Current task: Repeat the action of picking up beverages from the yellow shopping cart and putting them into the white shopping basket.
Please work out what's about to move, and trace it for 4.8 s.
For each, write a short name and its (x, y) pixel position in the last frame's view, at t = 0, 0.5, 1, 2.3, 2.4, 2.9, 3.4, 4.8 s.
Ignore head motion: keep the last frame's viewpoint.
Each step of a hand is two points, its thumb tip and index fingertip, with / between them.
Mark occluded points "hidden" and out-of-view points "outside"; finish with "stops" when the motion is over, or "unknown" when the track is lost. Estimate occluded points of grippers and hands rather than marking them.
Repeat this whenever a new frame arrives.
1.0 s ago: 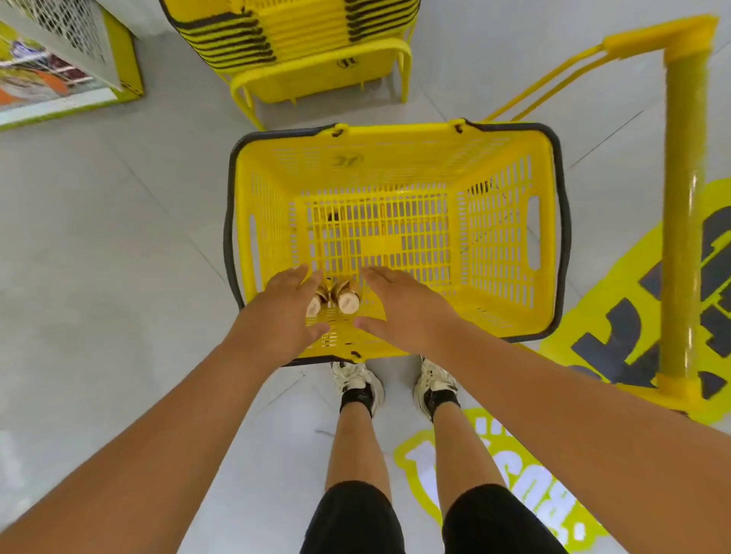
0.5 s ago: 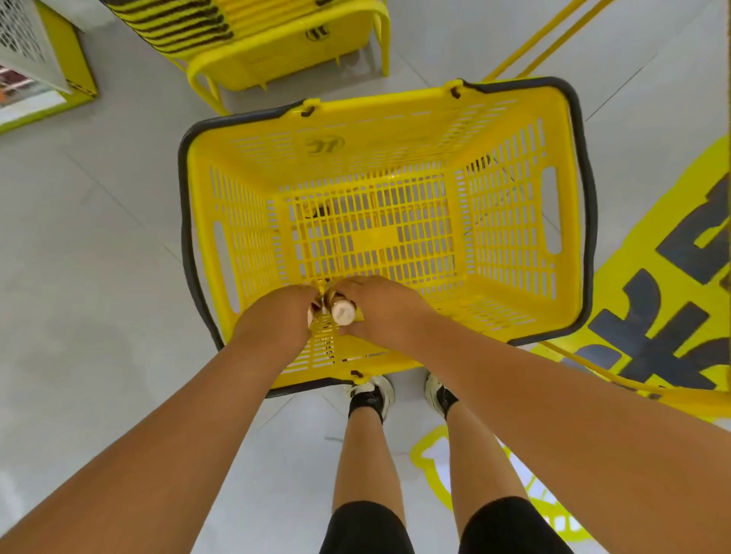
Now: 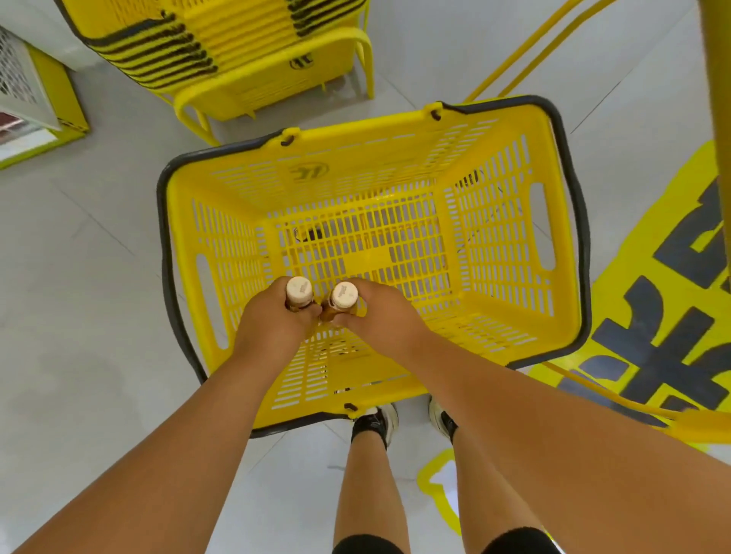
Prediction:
brown Nescafe coffee bottle: (302, 299) (272, 225) hidden hidden hidden hidden hidden hidden
brown Nescafe coffee bottle: (343, 302) (385, 212) hidden hidden hidden hidden hidden hidden
left hand: (317, 306)/(307, 296) (304, 218)/(271, 184) unknown
right hand: (333, 317)/(335, 289) (368, 233)/(377, 188) unknown

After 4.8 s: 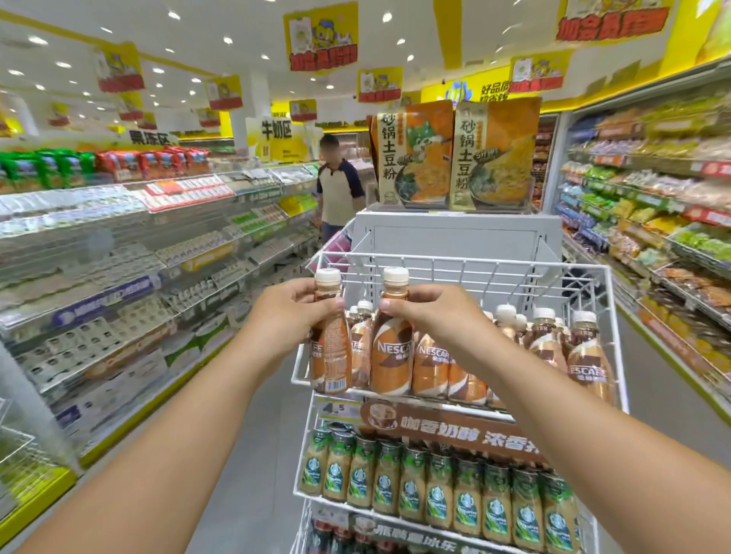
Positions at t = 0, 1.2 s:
brown Nescafe coffee bottle: (392, 337) (365, 345)
right hand: (380, 301)/(384, 307) (356, 319)/(377, 314)

